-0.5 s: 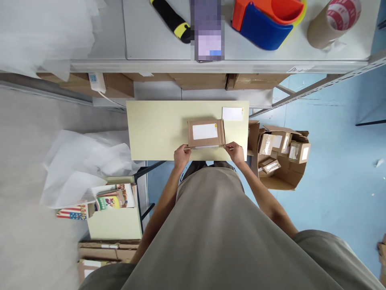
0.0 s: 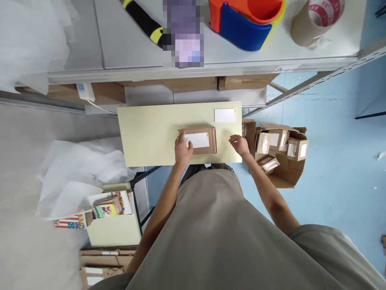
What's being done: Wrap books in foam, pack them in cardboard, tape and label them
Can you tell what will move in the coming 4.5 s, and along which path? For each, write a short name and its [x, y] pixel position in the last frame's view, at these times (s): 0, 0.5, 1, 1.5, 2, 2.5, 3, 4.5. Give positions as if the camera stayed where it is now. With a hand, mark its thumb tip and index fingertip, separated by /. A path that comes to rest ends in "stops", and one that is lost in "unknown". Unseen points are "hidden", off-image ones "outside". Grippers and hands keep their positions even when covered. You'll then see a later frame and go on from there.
white adhesive label: [225, 115] [225, 115] [224, 115] [223, 112] [212, 113] [206, 115] [205, 115] [199, 130]
left hand: [189, 142]/[186, 131] [211, 118]/[212, 111] [214, 118]/[213, 111] [216, 116]/[216, 111] [203, 107]/[202, 111] [196, 108]/[197, 113] [196, 109]/[197, 113] [192, 147]/[187, 143]
right hand: [230, 140]/[228, 139] [232, 121]/[234, 118] [232, 119]/[232, 117] [231, 113]/[230, 118] [219, 108]/[217, 117] [213, 108]/[214, 119] [214, 109]/[215, 118] [208, 127]/[212, 130]

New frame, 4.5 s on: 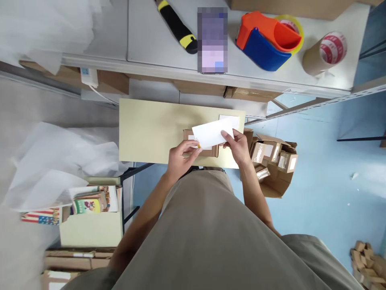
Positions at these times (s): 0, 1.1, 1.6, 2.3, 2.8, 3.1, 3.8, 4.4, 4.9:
white adhesive label: [213, 133] [198, 151] [184, 158] [186, 161] [210, 155] [244, 171] [299, 170] [302, 176] [297, 170]
label backing paper: hidden hidden hidden hidden [195, 144] [179, 142] [243, 152] [248, 143] [246, 142]
left hand: [203, 148]/[197, 144] [189, 172]/[187, 171] [189, 170]/[188, 170] [182, 163]/[181, 165] [173, 148]/[173, 149] [178, 145]/[178, 146] [254, 157]/[254, 158] [259, 152]/[258, 148] [273, 160]/[269, 159]
right hand: [221, 132]/[221, 135] [215, 148]/[219, 140] [180, 177]/[185, 171] [192, 163]/[193, 166] [229, 166]/[227, 169] [259, 183]/[253, 185] [312, 175]/[301, 178] [313, 182]/[301, 183] [300, 174]/[290, 176]

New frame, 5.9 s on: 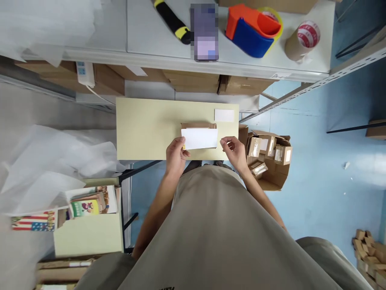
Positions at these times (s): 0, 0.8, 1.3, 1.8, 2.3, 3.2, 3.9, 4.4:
right hand: [220, 140]/[221, 142] [204, 144]/[208, 149] [208, 137]/[209, 140] [209, 137]/[208, 139] [210, 136]/[209, 138] [210, 137]/[209, 139] [203, 128]/[204, 130] [194, 134]/[196, 138]

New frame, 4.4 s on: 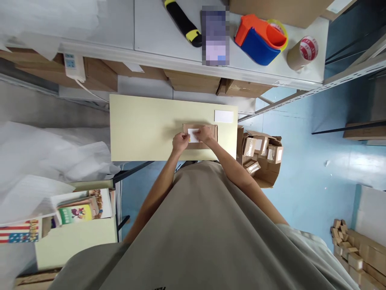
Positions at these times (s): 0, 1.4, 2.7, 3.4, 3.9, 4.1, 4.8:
taped cardboard parcel: [200, 135] [201, 136] [208, 147] [216, 149] [252, 168] [256, 169] [255, 162]
left hand: [189, 135]/[190, 137] [189, 143]/[183, 140] [194, 147]/[190, 142] [225, 151]/[220, 146] [269, 174]/[266, 173] [277, 180]/[272, 178] [263, 171]/[255, 169]
right hand: [195, 134]/[197, 139] [199, 142]/[201, 139] [221, 152]/[223, 151] [244, 157]/[245, 158] [283, 177]/[281, 175] [289, 176]/[288, 174] [274, 165]/[270, 164]

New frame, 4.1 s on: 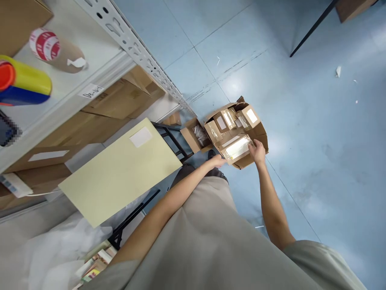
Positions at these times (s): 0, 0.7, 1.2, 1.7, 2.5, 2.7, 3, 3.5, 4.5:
taped cardboard parcel: [236, 148] [236, 139] stops
left hand: [231, 161]/[226, 162] [200, 167]/[199, 167] [161, 200]/[166, 199] outside/[113, 282] outside outside outside outside outside
right hand: [249, 145]/[252, 140] [222, 146]/[221, 146] [167, 178]/[175, 171] [94, 275]/[105, 256] outside outside outside outside outside

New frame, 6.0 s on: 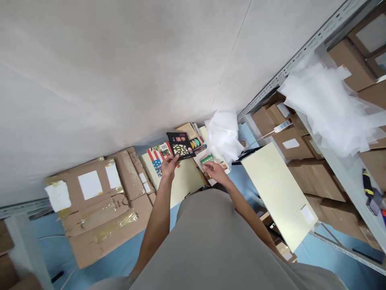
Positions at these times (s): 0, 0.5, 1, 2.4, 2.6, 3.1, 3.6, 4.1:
black crossword book: [180, 145] [217, 162] [288, 186] [360, 203] [354, 199] [353, 196] [354, 203] [371, 207]
left hand: [180, 154]/[174, 157] [206, 175]/[203, 173] [261, 179]/[256, 179] [329, 189]/[317, 188] [326, 189]/[313, 186] [324, 199]/[317, 193] [322, 188]/[312, 181] [334, 193]/[325, 188]
right hand: [202, 167]/[201, 166] [225, 166]/[221, 164] [283, 191]/[275, 187] [340, 202]/[325, 199] [335, 199]/[320, 194] [325, 195]/[315, 190] [340, 205]/[326, 198] [344, 207]/[338, 202]

